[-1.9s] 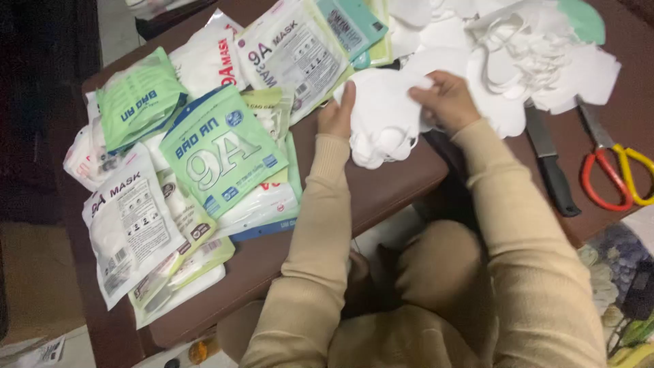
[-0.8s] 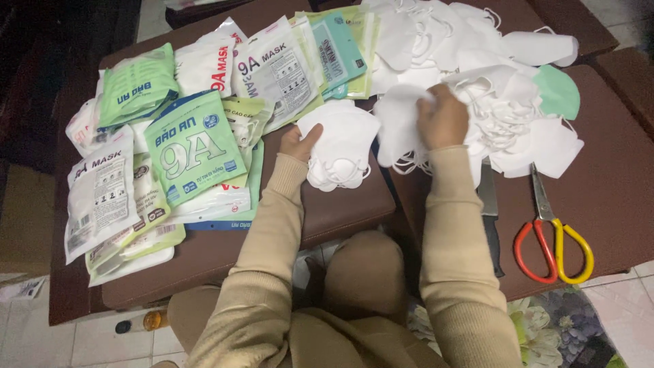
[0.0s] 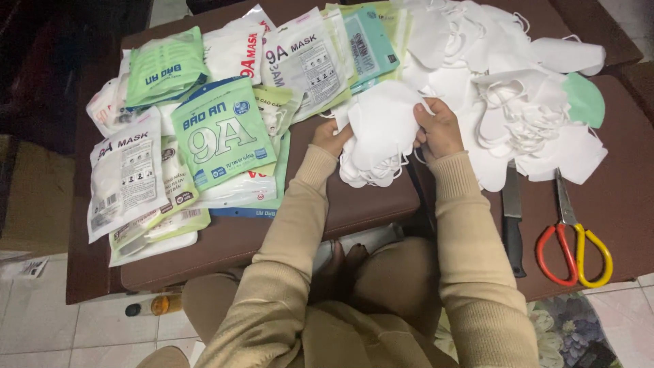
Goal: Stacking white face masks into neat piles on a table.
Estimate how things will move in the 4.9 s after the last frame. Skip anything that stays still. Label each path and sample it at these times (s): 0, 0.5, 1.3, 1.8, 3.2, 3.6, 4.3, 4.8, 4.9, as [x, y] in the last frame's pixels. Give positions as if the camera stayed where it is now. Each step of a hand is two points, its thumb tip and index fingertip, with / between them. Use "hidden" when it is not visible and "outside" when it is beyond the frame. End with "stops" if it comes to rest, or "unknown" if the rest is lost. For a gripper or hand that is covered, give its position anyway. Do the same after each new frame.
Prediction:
stack of white face masks: [368, 151] [364, 142] [360, 147] [367, 138] [354, 130] [359, 130] [369, 148] [352, 129] [353, 128]
white face mask: [382, 123] [420, 101] [395, 124] [367, 130] hidden hidden hidden hidden hidden
white face mask: hidden hidden hidden hidden [425, 148] [432, 146] [378, 138] hidden hidden
left hand: [357, 121]/[353, 126] [356, 118]/[352, 127] [354, 119]/[351, 119] [345, 116]/[343, 119] [326, 123]/[329, 110] [336, 120]/[334, 110] [362, 131]/[360, 129] [329, 118]/[321, 102] [326, 119]/[323, 107]
right hand: [417, 104]/[416, 104] [458, 88]/[457, 86] [432, 99]/[428, 97] [418, 107]/[421, 102] [447, 119]/[456, 106] [445, 130]/[456, 121] [394, 118]/[398, 106] [411, 167]/[410, 128] [410, 170]/[409, 130]

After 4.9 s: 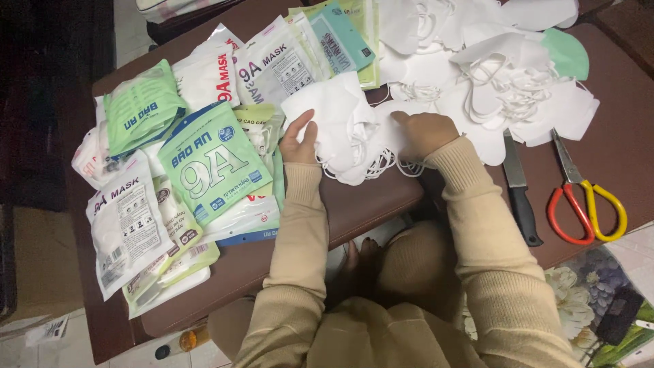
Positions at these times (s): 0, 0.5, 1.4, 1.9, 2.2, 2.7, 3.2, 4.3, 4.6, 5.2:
stack of white face masks: [337, 127] [338, 127] [346, 134] [345, 134] [340, 132] [343, 146] [343, 136] [330, 125] stops
white face mask: [393, 127] [412, 87] [346, 128] [345, 128] [341, 126] [353, 103] [339, 122] hidden hidden hidden
white face mask: hidden hidden hidden hidden hidden hidden hidden [419, 103] [392, 110] [392, 117]
left hand: [308, 123]/[303, 112] [308, 124]/[304, 114] [323, 120]/[327, 117] [324, 119]/[327, 118] [317, 117]/[320, 115] [313, 115]/[318, 115] [318, 120]/[295, 101] [312, 122]/[308, 113] [319, 117]/[318, 112] [310, 113]/[312, 115]
right hand: [403, 157]/[394, 117] [422, 123]/[420, 97] [367, 115]/[373, 89] [372, 118]/[373, 103] [374, 118]/[375, 110] [387, 94]/[387, 89] [364, 105]/[367, 101] [450, 74]/[451, 70] [419, 75]/[423, 73] [401, 115]/[421, 84]

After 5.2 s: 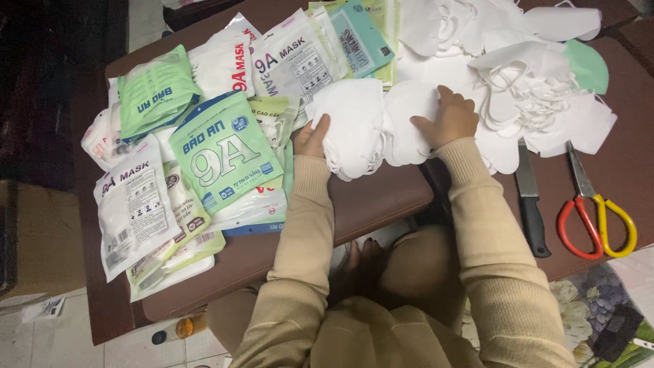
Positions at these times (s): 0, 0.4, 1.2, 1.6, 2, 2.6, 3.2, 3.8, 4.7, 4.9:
stack of white face masks: [349, 127] [349, 129] [353, 141] [360, 134] [360, 135] [359, 134] [353, 136] [357, 131] stops
white face mask: [409, 121] [412, 120] [379, 117] [363, 126] hidden hidden hidden hidden hidden hidden
white face mask: hidden hidden hidden [415, 118] [415, 120] [416, 119] [392, 101] [359, 121] hidden hidden
white face mask: hidden hidden hidden hidden hidden hidden hidden [412, 119] [412, 123] [428, 99]
left hand: [328, 111]/[330, 113] [329, 111]/[331, 115] [334, 109]/[338, 116] [339, 117]/[339, 119] [338, 117]/[338, 119] [337, 117]/[337, 118] [336, 112]/[337, 115] [341, 116]/[338, 117] stops
right hand: [417, 119]/[441, 89] [424, 118]/[448, 92] [401, 98]/[409, 91] [425, 104]/[445, 84] [427, 115]/[438, 100] [439, 102]/[444, 94] [428, 87]/[432, 83] [418, 114]/[440, 86] [427, 106]/[432, 101] [466, 78]/[470, 75]

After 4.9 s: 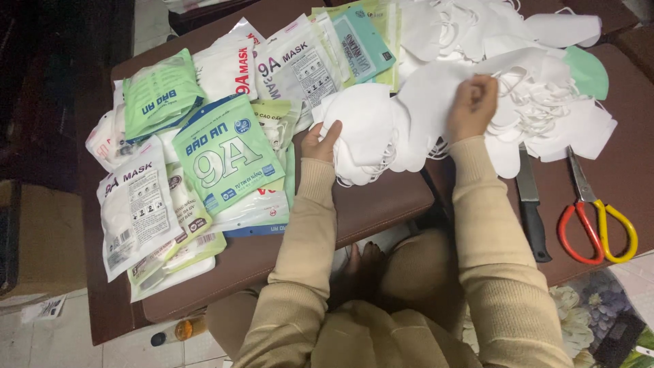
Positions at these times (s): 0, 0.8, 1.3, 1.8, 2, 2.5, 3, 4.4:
white face mask: [429, 104] [364, 129] hidden hidden hidden hidden hidden hidden
white face mask: hidden [412, 131] [418, 124] [400, 118] [373, 134] hidden hidden hidden
white face mask: hidden hidden hidden hidden hidden [414, 129] [429, 85] [440, 71]
right hand: [467, 84]/[471, 81] [419, 109]/[436, 92] [443, 93]/[447, 92] [433, 91]/[438, 89] [407, 98]/[413, 96] [420, 122]/[438, 104] [454, 73]/[459, 73] [468, 75]/[472, 70]

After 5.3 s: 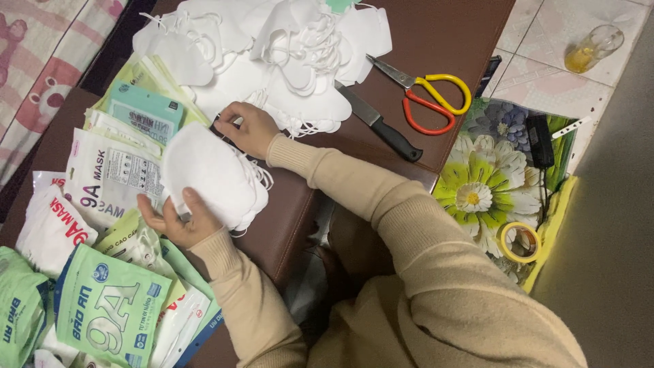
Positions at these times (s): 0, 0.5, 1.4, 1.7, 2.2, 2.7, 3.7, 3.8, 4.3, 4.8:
stack of white face masks: [217, 184] [161, 208] [176, 189] [182, 184] [157, 205] [158, 201] [160, 203] [166, 198] [170, 196] [210, 190]
white face mask: hidden [220, 184] [237, 134] [247, 122] [250, 112] stops
white face mask: hidden hidden [234, 183] [234, 183] [212, 181] [215, 180] [204, 179] [203, 167] [182, 119] [201, 178]
left hand: [187, 188]/[181, 194] [143, 214]/[140, 198] [159, 202]/[136, 204] [171, 204]/[160, 200] [149, 216]/[135, 209] [148, 216]/[135, 209] [127, 220]/[138, 202] [130, 221]/[142, 202] [144, 216]/[146, 222] [180, 179]/[179, 181]
right hand: [218, 125]/[222, 124] [202, 180]/[207, 145] [239, 135]/[226, 94] [254, 104]/[250, 74] [221, 189]/[209, 146] [216, 169]/[215, 160] [205, 185]/[196, 154] [214, 188]/[204, 154] [204, 120]/[204, 108] [192, 171]/[188, 128]

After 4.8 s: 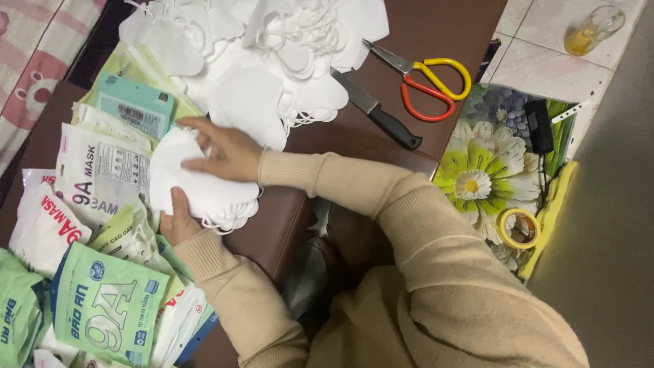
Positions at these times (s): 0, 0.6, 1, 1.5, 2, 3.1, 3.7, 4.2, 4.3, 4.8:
white face mask: [248, 104] [244, 114] [219, 98] [214, 180] [199, 164] [204, 175] hidden hidden hidden hidden
white face mask: hidden hidden hidden [241, 104] [241, 104] [241, 104] [241, 104] [233, 112] [232, 112] [215, 104]
left hand: [172, 177]/[172, 179] [176, 183]/[171, 184] [175, 179]/[170, 184] [177, 181]/[181, 183] [175, 190]/[152, 191] [196, 182]/[134, 190] [182, 187]/[168, 181] [185, 186]/[173, 180] [185, 187]/[173, 180] [188, 191]/[178, 182]
right hand: [185, 168]/[178, 123] [250, 100]/[243, 73] [224, 63]/[217, 45] [200, 145]/[190, 139] [197, 121]/[191, 116] [200, 149]/[187, 112] [243, 121]/[234, 86] [249, 105]/[246, 92] [249, 105]/[248, 75] [236, 69]/[240, 68]

